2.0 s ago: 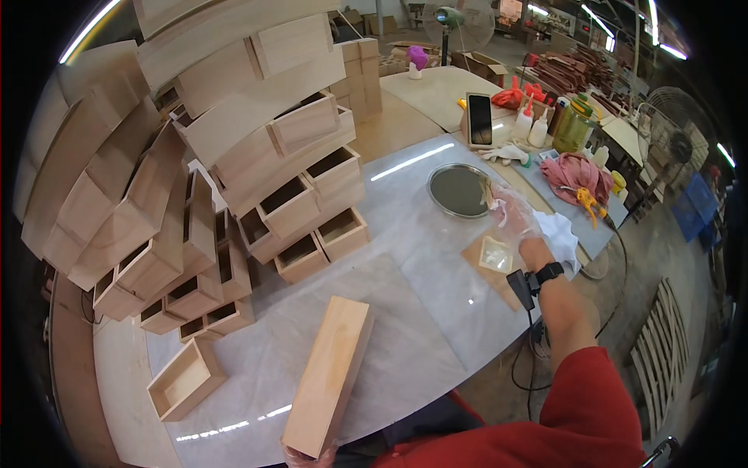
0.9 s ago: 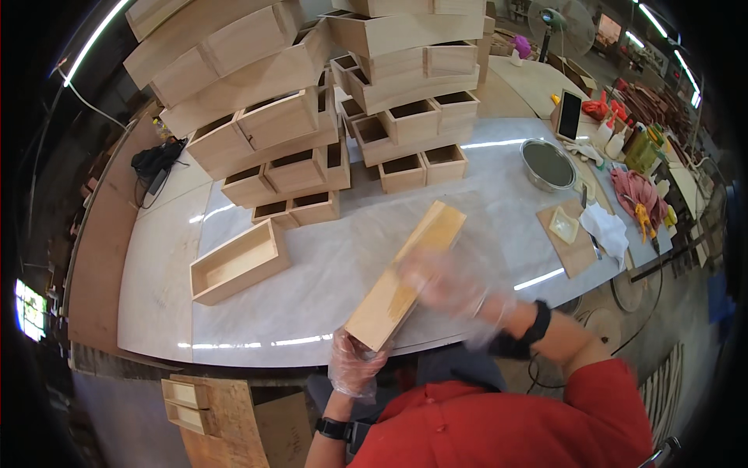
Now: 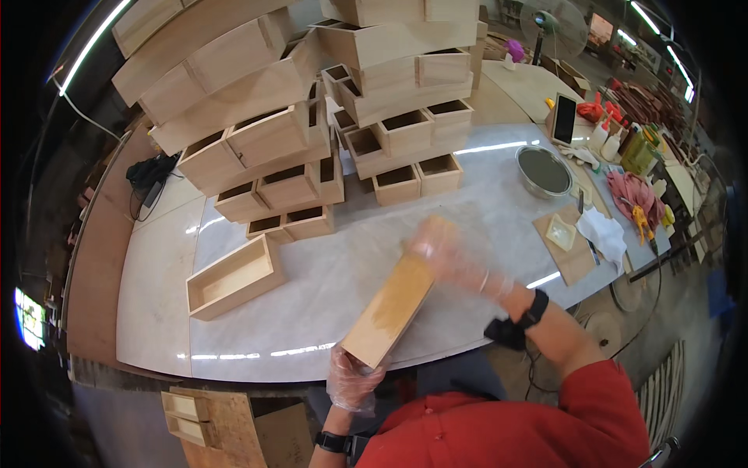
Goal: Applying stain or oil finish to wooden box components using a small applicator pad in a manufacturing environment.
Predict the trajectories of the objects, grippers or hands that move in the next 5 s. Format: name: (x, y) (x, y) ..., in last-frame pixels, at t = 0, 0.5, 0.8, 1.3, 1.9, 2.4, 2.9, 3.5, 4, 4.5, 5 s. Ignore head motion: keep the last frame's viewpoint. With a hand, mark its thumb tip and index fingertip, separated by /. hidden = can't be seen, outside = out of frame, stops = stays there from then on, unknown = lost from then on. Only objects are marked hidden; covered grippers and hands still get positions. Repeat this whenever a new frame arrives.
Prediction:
long wooden drawer box: (397, 295) (404, 291) (403, 290) (405, 290) (410, 287) (411, 289) (412, 290) (410, 288) (408, 289) (406, 267) (415, 214)
small cloth applicator pad: (415, 242) (453, 214) (463, 220) (407, 280) (361, 338) (403, 301) (418, 303) (368, 348) (379, 349) (406, 234) (416, 236)
left hand: (387, 359)/(356, 339) (388, 360)/(358, 337) (385, 360)/(357, 337) (393, 357)/(361, 336) (393, 356)/(361, 331) (393, 353)/(364, 328) (396, 353)/(365, 328) (395, 353)/(363, 329) (395, 355)/(364, 329) (405, 320)/(393, 272) (409, 253)/(409, 237)
right hand: (422, 246)/(423, 244) (461, 220)/(454, 215) (470, 225)/(464, 215) (409, 284)/(407, 279) (371, 339)/(363, 336) (406, 319)/(398, 313) (429, 306)/(418, 306) (376, 350)/(366, 348) (400, 357)/(382, 354) (436, 247)/(415, 237) (442, 251)/(420, 238)

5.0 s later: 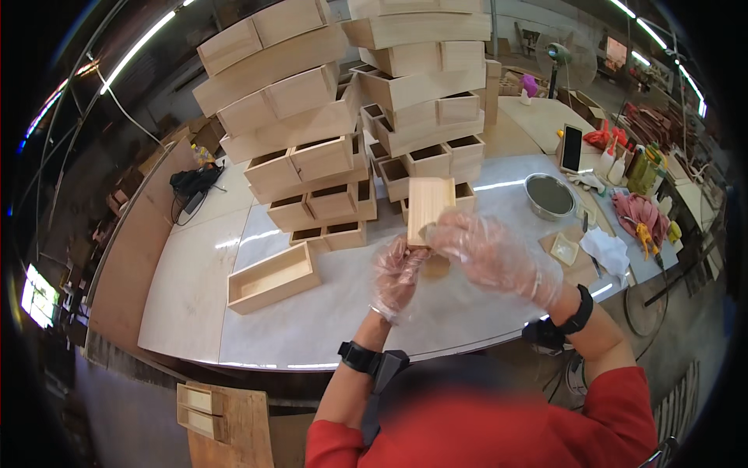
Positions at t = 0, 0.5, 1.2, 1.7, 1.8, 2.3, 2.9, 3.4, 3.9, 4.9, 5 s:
long wooden drawer box: (431, 222) (434, 227) (449, 230) (448, 237) (447, 236) (428, 230) (407, 238) (387, 282) (399, 301) stops
small cloth applicator pad: (430, 234) (433, 205) (435, 220) (455, 179) (450, 189) (443, 253) (420, 273) (448, 257) (435, 256) (351, 326) (346, 334)
left hand: (426, 252)/(426, 241) (432, 249)/(435, 238) (443, 259)/(442, 253) (438, 268)/(434, 262) (434, 266)/(430, 260) (421, 259)/(419, 256) (390, 270)/(393, 263) (335, 322)/(345, 306) (367, 349)/(371, 335) stops
right hand: (450, 247)/(433, 234) (445, 226)/(434, 217) (443, 227)/(436, 223) (453, 183)/(448, 173) (452, 182)/(449, 174) (458, 257)/(450, 251) (447, 291)/(428, 281) (449, 273)/(448, 256) (436, 270)/(432, 257) (380, 321)/(374, 310) (369, 338)/(363, 327)

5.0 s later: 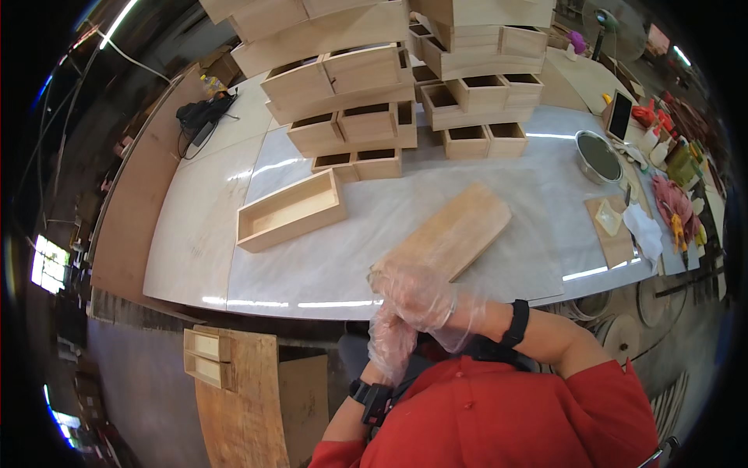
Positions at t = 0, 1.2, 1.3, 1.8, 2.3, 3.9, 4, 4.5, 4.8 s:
small cloth applicator pad: (378, 280) (431, 281) (476, 239) (502, 204) (492, 193) (457, 278) (395, 301) (462, 270) (455, 283)
right hand: (404, 286)/(398, 273) (446, 283)/(435, 275) (470, 256)/(462, 250) (496, 219)/(495, 220) (491, 190)/(491, 183) (447, 279)/(442, 276) (412, 318)/(405, 313) (461, 275)/(455, 266) (460, 284)/(455, 279)

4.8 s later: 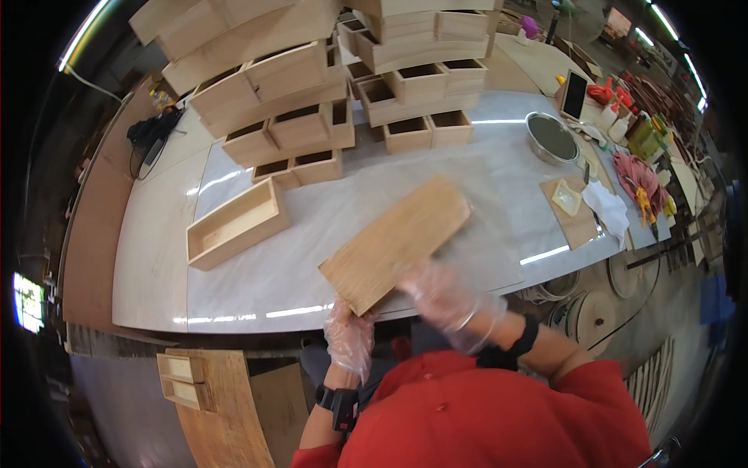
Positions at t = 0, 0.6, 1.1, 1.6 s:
small cloth applicator pad: (404, 282) (461, 208) (475, 201) (443, 235)
right hand: (409, 283)/(404, 278) (465, 210)/(461, 206) (473, 205)/(473, 202) (447, 245)/(441, 235)

